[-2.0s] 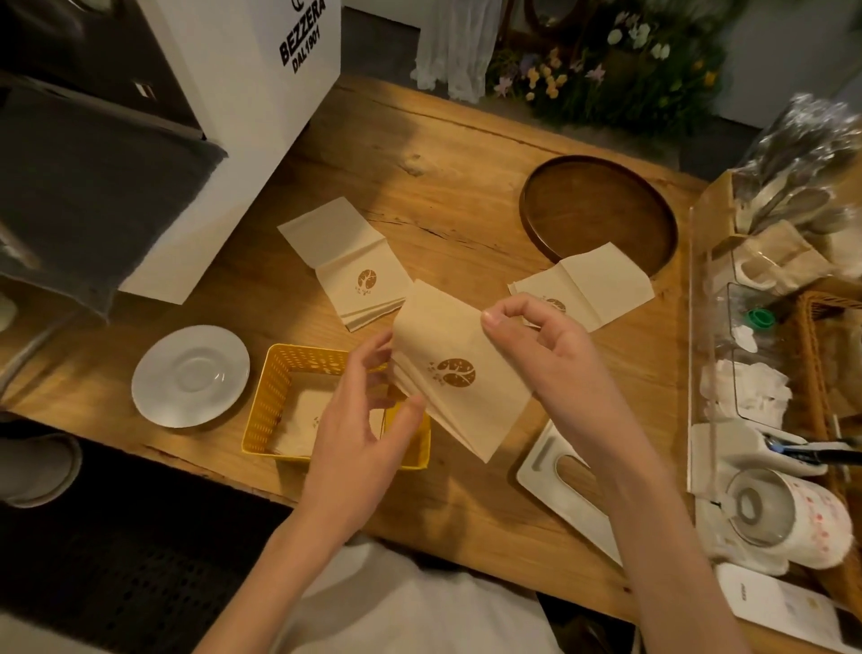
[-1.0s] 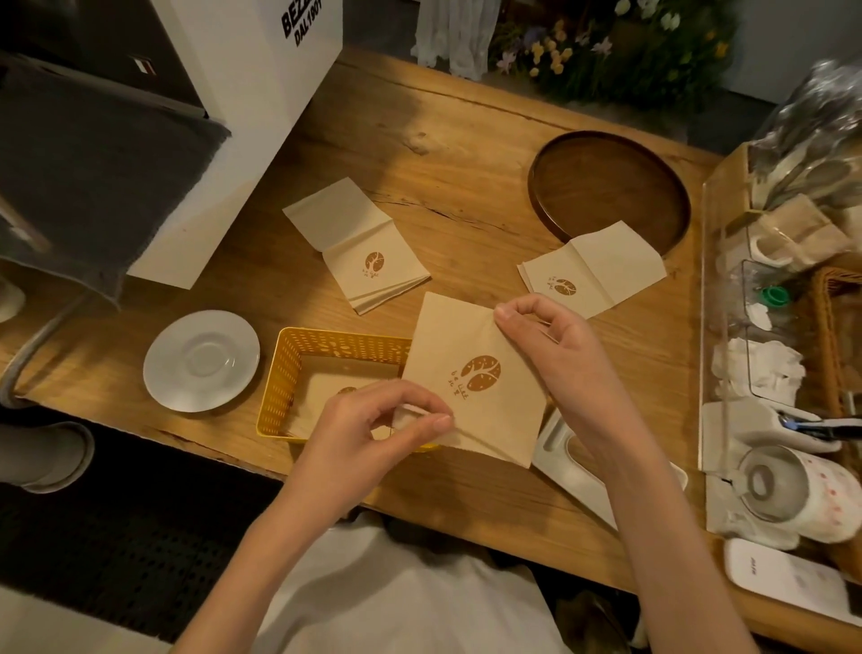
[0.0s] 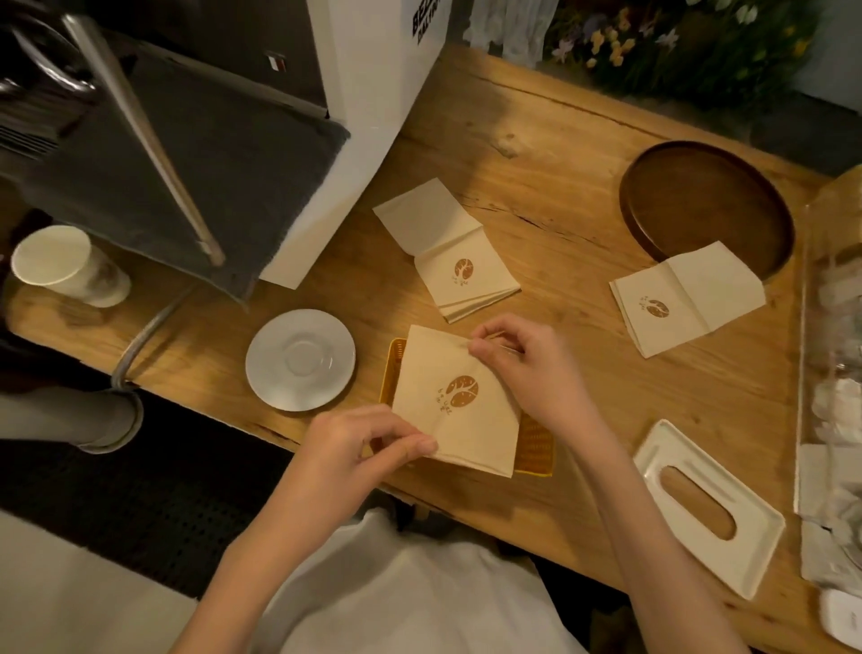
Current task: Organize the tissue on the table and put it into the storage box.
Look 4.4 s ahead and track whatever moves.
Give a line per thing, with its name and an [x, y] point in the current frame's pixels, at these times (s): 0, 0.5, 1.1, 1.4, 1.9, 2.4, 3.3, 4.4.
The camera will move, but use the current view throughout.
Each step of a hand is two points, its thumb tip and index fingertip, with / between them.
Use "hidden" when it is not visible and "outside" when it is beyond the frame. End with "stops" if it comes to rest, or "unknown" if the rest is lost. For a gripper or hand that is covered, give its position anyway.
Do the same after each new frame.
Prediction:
beige tissue with tree logo: [458, 398] [424, 399] [416, 403] [417, 410] [410, 401] [419, 398] [422, 404] [411, 398]
left hand: [431, 446]/[434, 442] [427, 428]/[426, 438] [434, 426]/[407, 457] [439, 438]/[402, 441] [459, 456]/[394, 481] [468, 457]/[433, 447] [463, 447]/[420, 454] [444, 440]/[443, 412]
right hand: [469, 340]/[469, 341] [441, 359]/[446, 360] [436, 366]/[434, 369] [438, 388]/[437, 388] [448, 395]/[455, 390] [475, 382]/[489, 394] [479, 389]/[480, 410] [433, 397]/[429, 369]

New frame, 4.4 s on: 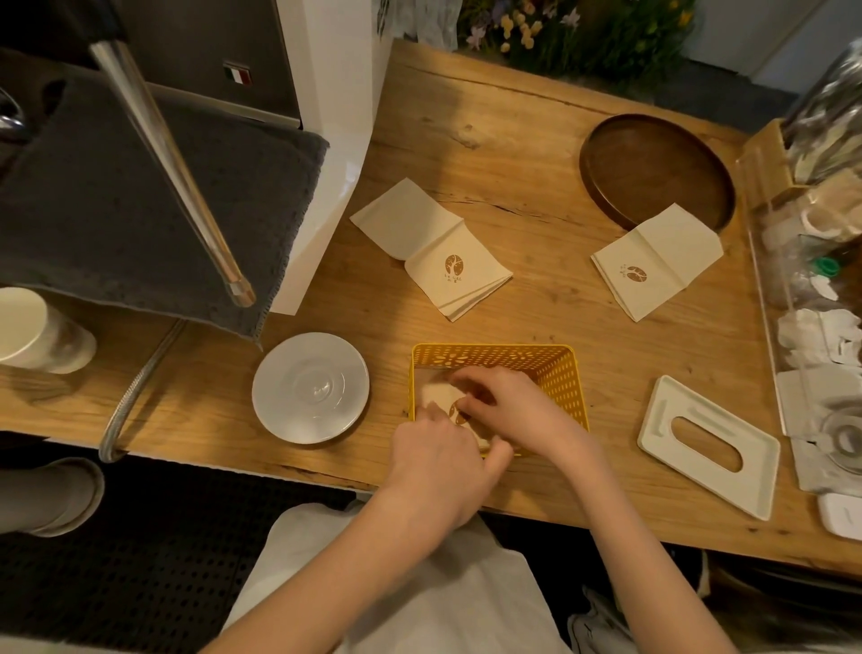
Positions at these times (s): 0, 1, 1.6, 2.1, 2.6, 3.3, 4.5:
beige tissue with tree logo: [451, 406] [580, 398] stops
beige tissue with tree logo: [657, 262] [657, 262] [657, 262] [660, 261] [660, 271] [697, 309] [673, 372]
left hand: [487, 440]/[472, 412] [569, 325]/[556, 340] [591, 340]/[588, 347] [589, 339]/[587, 348] [595, 343]/[589, 341] [601, 355]/[588, 341] [643, 379]/[606, 332]
right hand: [457, 399]/[444, 371] [616, 323]/[597, 313] [699, 282]/[696, 274] [682, 278]/[682, 276] [683, 289]/[681, 288] [741, 302]/[738, 299] [700, 352]/[679, 340]

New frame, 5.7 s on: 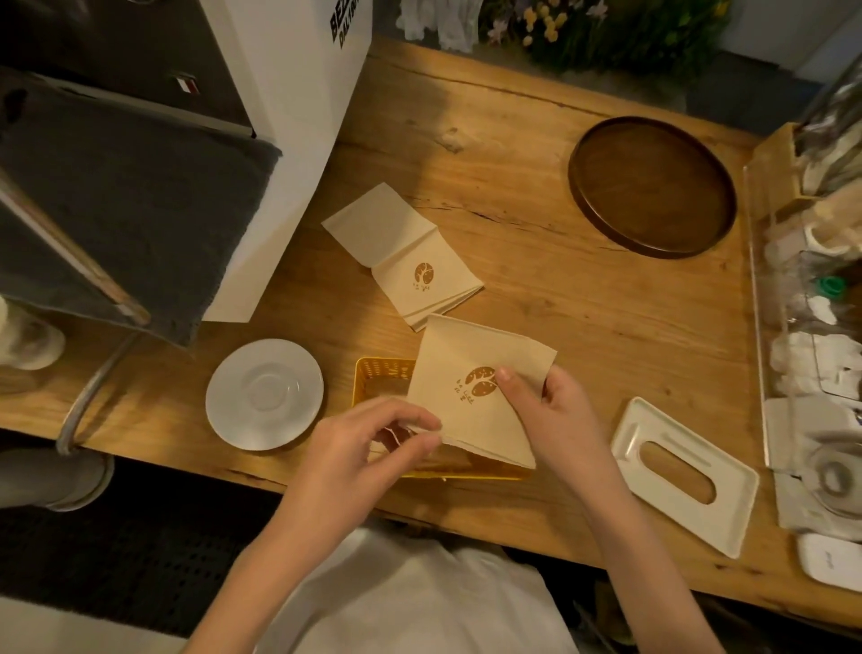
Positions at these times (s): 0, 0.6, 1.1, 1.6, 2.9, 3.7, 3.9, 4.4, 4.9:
beige tissue with tree logo: [481, 390] [460, 392] [430, 405] [418, 420] [413, 423] [408, 421] [407, 420] [405, 419] [413, 426]
left hand: [435, 440]/[443, 424] [420, 433]/[429, 420] [394, 421]/[391, 439] [393, 433]/[379, 439] [423, 440]/[398, 480] [419, 440]/[394, 482] [420, 442]/[393, 484] [421, 438]/[410, 463] [345, 381]/[367, 393]
right hand: [499, 363]/[495, 363] [480, 366]/[479, 360] [454, 386]/[439, 377] [436, 388]/[426, 397] [464, 403]/[456, 394] [425, 445]/[414, 388] [429, 446]/[412, 381] [426, 428]/[412, 379] [468, 312]/[453, 297]

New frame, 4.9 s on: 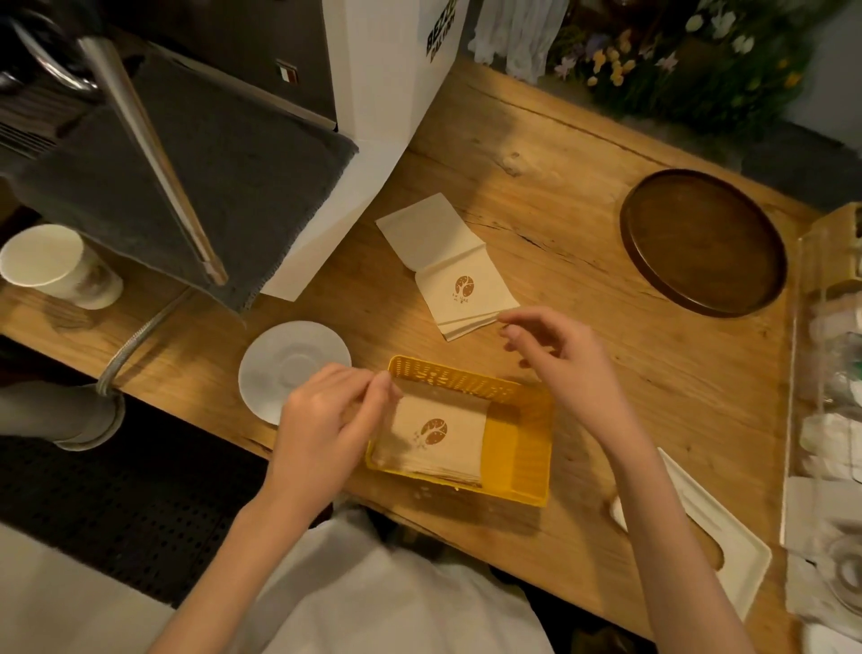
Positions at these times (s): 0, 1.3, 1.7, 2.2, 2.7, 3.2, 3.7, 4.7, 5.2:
beige tissue with tree logo: [450, 266] [448, 277] [470, 306] [493, 343] [441, 364] [398, 420] [458, 394] [454, 411] [437, 418]
left hand: [384, 373]/[399, 390] [358, 359]/[383, 384] [357, 359]/[382, 382] [363, 379]/[385, 402] [349, 380]/[371, 351] [372, 377]/[389, 378] [425, 391]/[414, 327] [418, 450]/[425, 445] [403, 459]/[403, 456]
right hand: [509, 331]/[496, 313] [466, 253]/[467, 266] [514, 289]/[525, 252] [525, 332]/[525, 316] [508, 357]/[513, 342] [481, 395]/[487, 371] [496, 391]/[489, 369] [501, 399]/[488, 393] [475, 399]/[472, 403]

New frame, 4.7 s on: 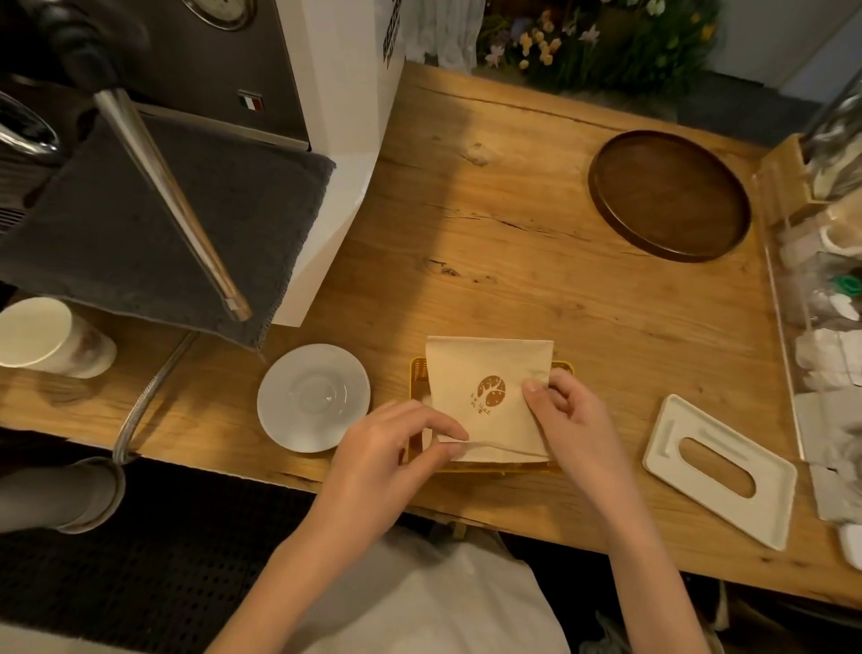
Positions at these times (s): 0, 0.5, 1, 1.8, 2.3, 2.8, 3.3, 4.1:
beige tissue with tree logo: [489, 398] [469, 409] [467, 408] [461, 418] [430, 414] [458, 420] stops
left hand: [463, 443]/[468, 437] [446, 456]/[445, 454] [485, 486]/[457, 457] [486, 471]/[448, 449] [449, 452]/[445, 450] [479, 465]/[459, 444] [479, 468]/[464, 446] [476, 463]/[466, 438]
right hand: [527, 378]/[512, 375] [497, 384]/[493, 390] [494, 392]/[495, 400] [493, 410]/[519, 396] [434, 406]/[417, 384] [481, 400]/[480, 387] [501, 404]/[514, 392] [504, 395]/[510, 394]

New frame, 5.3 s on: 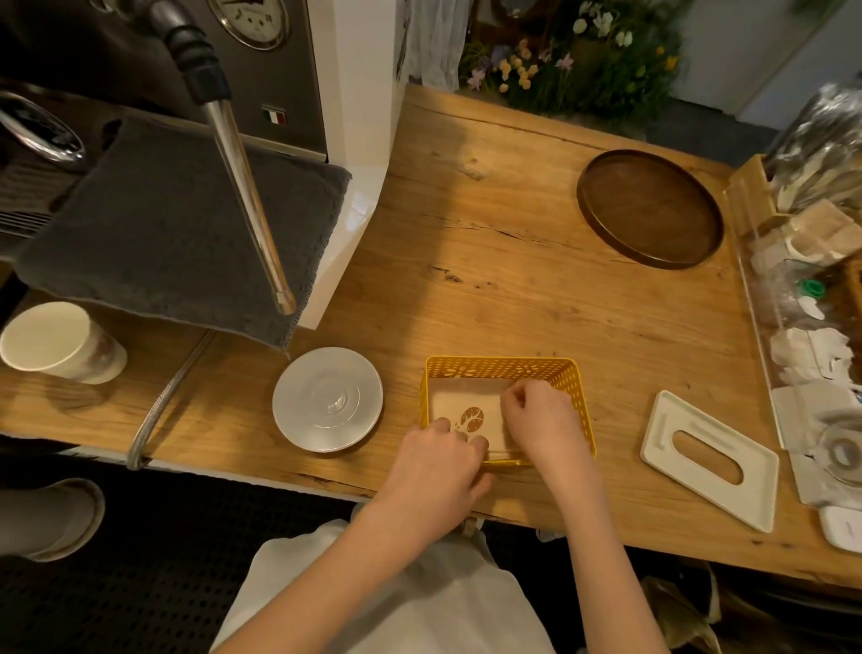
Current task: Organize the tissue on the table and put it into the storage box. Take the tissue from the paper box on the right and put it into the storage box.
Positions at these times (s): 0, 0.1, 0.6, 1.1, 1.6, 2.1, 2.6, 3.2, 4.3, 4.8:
beige tissue with tree logo: [470, 415] [469, 416] [476, 414] [516, 409] [516, 409] [516, 409] hidden hidden hidden hidden
left hand: [496, 461]/[481, 438] [497, 462]/[482, 437] [478, 456]/[479, 445] [582, 443]/[543, 417] [762, 428]/[738, 436] outside/[851, 471] outside/[855, 482] outside outside outside
right hand: [514, 388]/[506, 404] [504, 391]/[498, 403] [557, 377]/[547, 377] [671, 388]/[657, 383] [856, 425]/[834, 417] outside outside outside outside outside

